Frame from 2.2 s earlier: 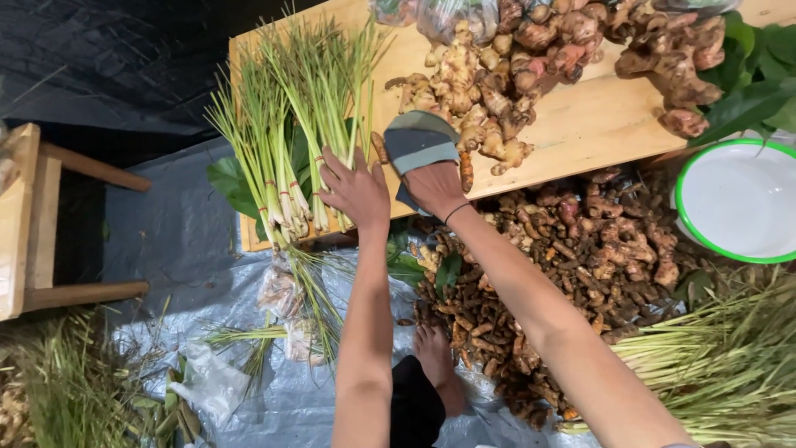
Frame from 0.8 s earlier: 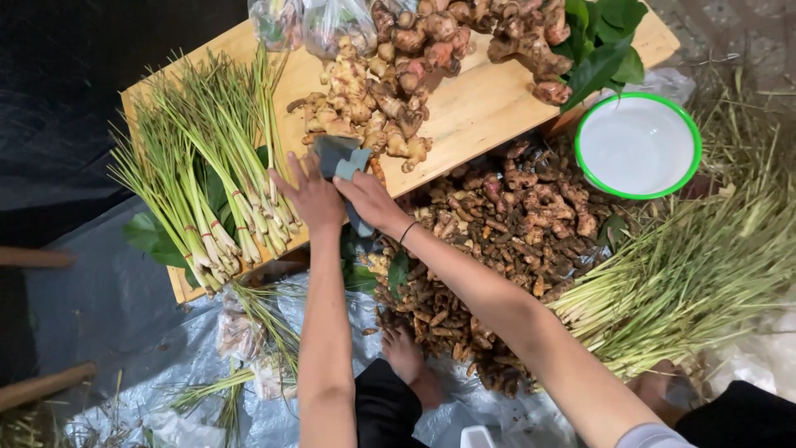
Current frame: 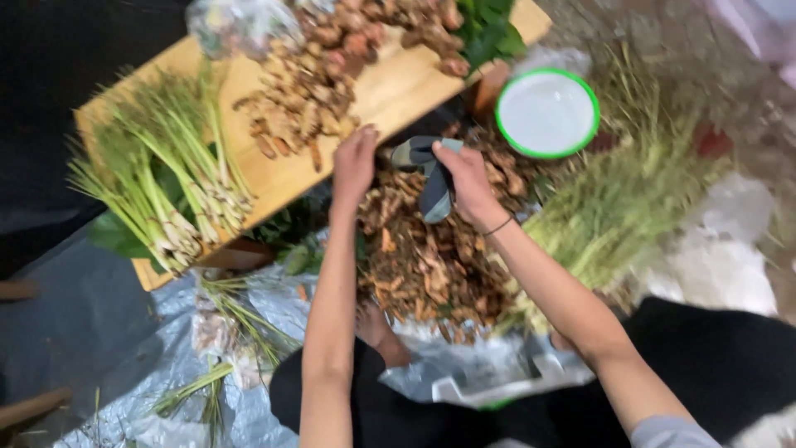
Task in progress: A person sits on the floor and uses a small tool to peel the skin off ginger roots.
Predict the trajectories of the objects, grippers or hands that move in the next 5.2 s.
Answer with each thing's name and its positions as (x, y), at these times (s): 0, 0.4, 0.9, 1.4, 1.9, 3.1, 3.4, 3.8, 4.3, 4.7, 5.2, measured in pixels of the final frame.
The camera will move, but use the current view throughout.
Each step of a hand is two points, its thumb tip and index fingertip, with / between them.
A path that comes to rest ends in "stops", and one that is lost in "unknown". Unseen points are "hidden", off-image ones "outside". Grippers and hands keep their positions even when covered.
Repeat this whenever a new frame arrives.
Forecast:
grey-green striped cloth: (429, 172) (495, 240) (518, 251) (473, 234) (469, 250) (518, 269) (551, 252) (535, 262) (550, 259) (584, 250) (567, 247)
left hand: (371, 133)/(377, 131) (489, 224)/(480, 212) (509, 248)/(496, 234) (452, 228)/(449, 213) (455, 241)/(451, 228) (499, 255)/(499, 247) (522, 260)/(521, 250) (505, 238)/(504, 220) (536, 246)/(532, 221) (471, 272)/(464, 255) (462, 290)/(456, 272)
right hand: (436, 145)/(431, 157) (509, 212)/(504, 210) (528, 250)/(521, 242) (548, 257)/(544, 251) (534, 276)/(530, 273) (546, 243)/(541, 236) (547, 262)/(526, 258) (557, 259)/(538, 251) (571, 248)/(555, 237) (599, 246)/(582, 235) unknown

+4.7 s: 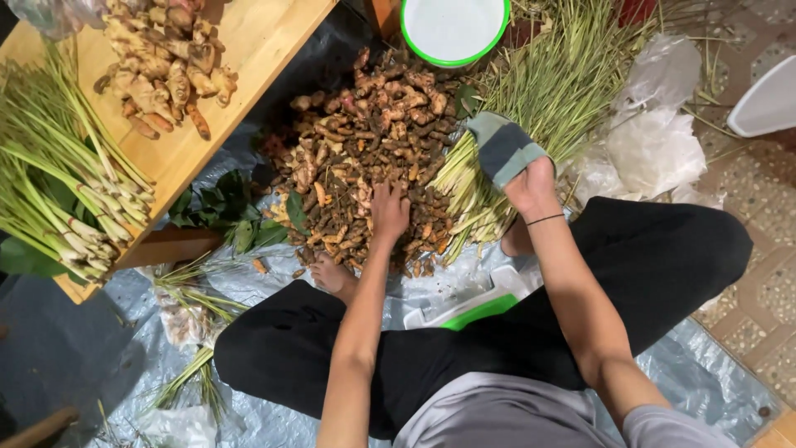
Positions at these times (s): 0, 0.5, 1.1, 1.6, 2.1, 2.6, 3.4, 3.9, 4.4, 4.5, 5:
grey-green striped cloth: (502, 148) (488, 149) (473, 150) (477, 151) (473, 153) (462, 142) (472, 160) stops
long orange turmeric root: hidden hidden hidden hidden (410, 162) (442, 143) (436, 150) stops
left hand: (406, 198)/(398, 182) (405, 218)/(399, 202) (408, 203)/(414, 190) (409, 175)/(402, 161) (397, 165)/(400, 166) (420, 152)/(429, 155) (439, 160)/(436, 153) (440, 163)/(439, 146) (447, 167)/(444, 141) (441, 163)/(440, 139) (437, 161)/(436, 133)

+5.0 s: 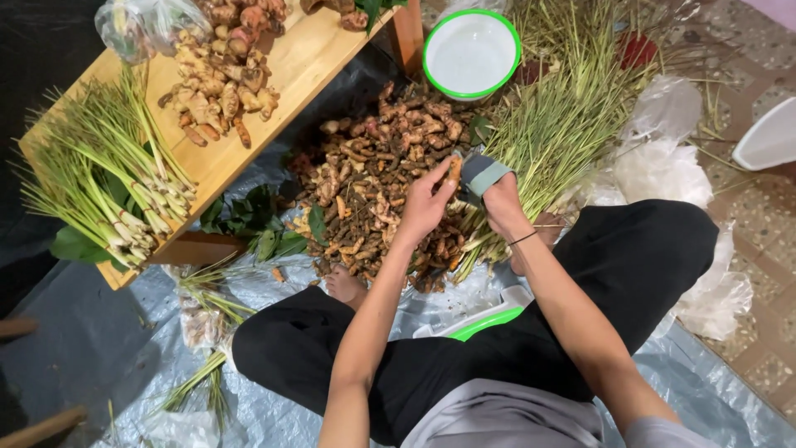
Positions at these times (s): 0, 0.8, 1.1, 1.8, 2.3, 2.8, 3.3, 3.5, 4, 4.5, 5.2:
grey-green striped cloth: (481, 175) (479, 179) (479, 177) (482, 179) (475, 183) (468, 190) (469, 196) stops
long orange turmeric root: (455, 169) (449, 169) (458, 166) (457, 176) (444, 167) (436, 166) (443, 172) stops
left hand: (452, 178)/(451, 154) (445, 177)/(445, 165) (457, 177)/(452, 163) (455, 179)/(450, 161) (444, 170)/(434, 148) (440, 166)/(434, 159) (442, 168)/(439, 159) (441, 167)/(434, 161) (441, 172)/(445, 150) (442, 173)/(436, 161) (441, 168)/(440, 160)
right hand: (466, 172)/(473, 154) (466, 166)/(466, 172) (467, 180)/(475, 162) (474, 179)/(475, 162) (469, 185)/(470, 172) (463, 189)/(464, 178) (461, 188)/(461, 180) stops

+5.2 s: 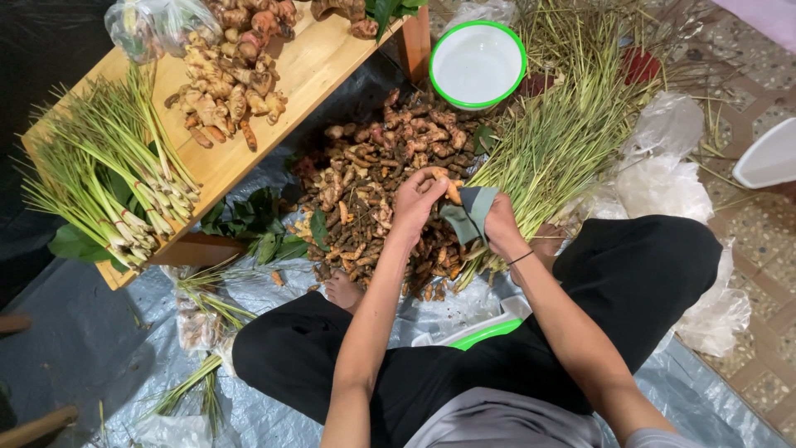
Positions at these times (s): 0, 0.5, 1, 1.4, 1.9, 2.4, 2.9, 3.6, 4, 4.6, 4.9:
grey-green striped cloth: (469, 212) (468, 214) (471, 208) (469, 211) (470, 212) (467, 208) (465, 206) (477, 194) (471, 197) (415, 207) (359, 190)
long orange turmeric root: (448, 184) (447, 181) (447, 179) (450, 182) (450, 182) (445, 178) (443, 176) (447, 175) (447, 181) (347, 157) (322, 158)
left hand: (446, 179)/(445, 172) (439, 176)/(446, 163) (445, 177)/(443, 168) (448, 179)/(448, 163) (447, 183)/(453, 166) (444, 179)/(448, 165) (445, 181)/(447, 166) (450, 185)/(449, 168) (448, 196)/(448, 180) (361, 171)/(356, 162) (334, 169)/(330, 165)
right hand: (460, 202)/(460, 195) (461, 203)/(461, 194) (463, 199)/(462, 191) (464, 197)/(464, 189) (465, 196)/(465, 186) (467, 193)/(467, 184) (467, 192)/(469, 182) (470, 188)/(471, 177) (469, 188)/(466, 181) (408, 191)/(408, 185) (350, 189)/(353, 179)

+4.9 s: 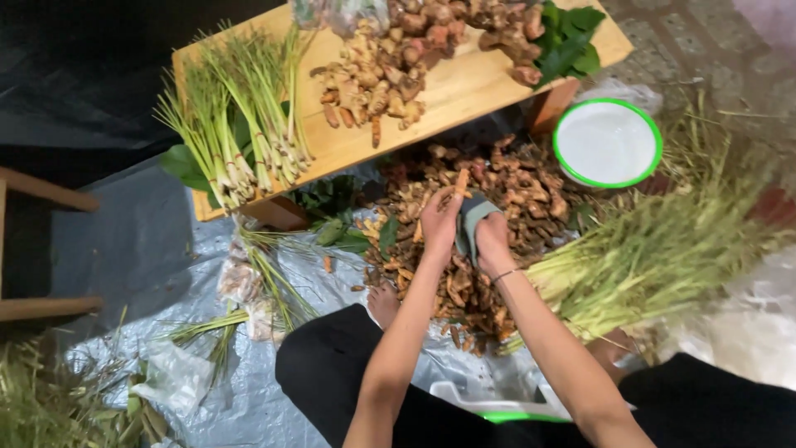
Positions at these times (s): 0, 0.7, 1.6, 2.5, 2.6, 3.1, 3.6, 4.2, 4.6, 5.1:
grey-green striped cloth: (474, 224) (400, 166) (494, 209) (593, 280) (572, 287) (498, 271) (448, 275) (438, 276) (442, 284) (442, 286)
long orange turmeric root: (460, 184) (380, 135) hidden (408, 138) stops
left hand: (459, 195)/(453, 188) (382, 150)/(376, 145) (487, 177)/(484, 178) (523, 266)/(518, 262) (527, 272)/(527, 283) (483, 251)/(482, 253) (438, 255)/(444, 259) (429, 256)/(431, 262) (430, 259)/(434, 265) (432, 260)/(438, 265)
right hand: (468, 221)/(470, 210) (392, 152)/(390, 152) (493, 192)/(482, 194) (672, 272)/(605, 245) (613, 276)/(589, 270) (530, 319)/(529, 303) (485, 319)/(475, 286) (502, 279)/(518, 260) (516, 292)/(522, 267) (495, 294)/(501, 290)

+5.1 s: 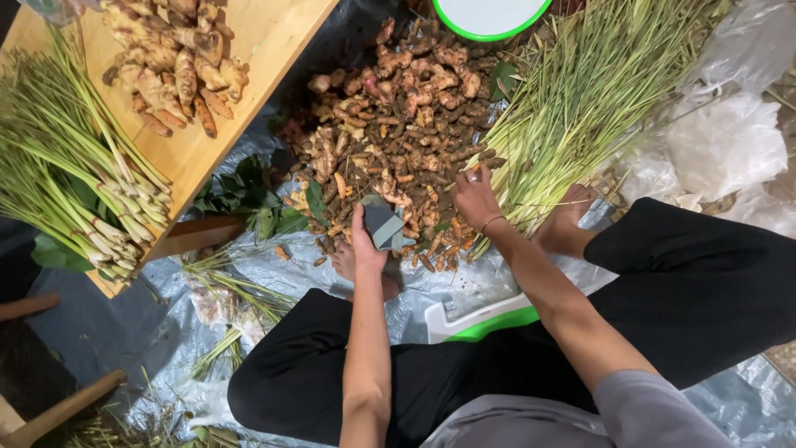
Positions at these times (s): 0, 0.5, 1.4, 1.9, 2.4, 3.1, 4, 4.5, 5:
grey-green striped cloth: (383, 225) (397, 224) (438, 242) (451, 252) (472, 214) (516, 152) (508, 161) (501, 164) (494, 165)
pale knobbly ginger piece: (389, 189) (389, 189) (389, 189) (389, 189) (389, 189) (389, 189) (372, 192) (363, 194) (373, 169)
left hand: (359, 206)/(371, 205) (383, 214)/(384, 209) (425, 205)/(425, 198) (455, 234)/(455, 213) (463, 215)/(462, 215) (435, 178)/(438, 179) (404, 219)/(394, 192) (374, 202)/(357, 202) (378, 189)/(369, 181)
right hand: (455, 200)/(459, 194) (454, 183)/(452, 191) (468, 193)/(466, 192) (457, 232)/(463, 221) (475, 207)/(479, 209) (550, 141)/(513, 136) (537, 140)/(516, 145) (526, 144)/(511, 149) (520, 149)/(508, 153)

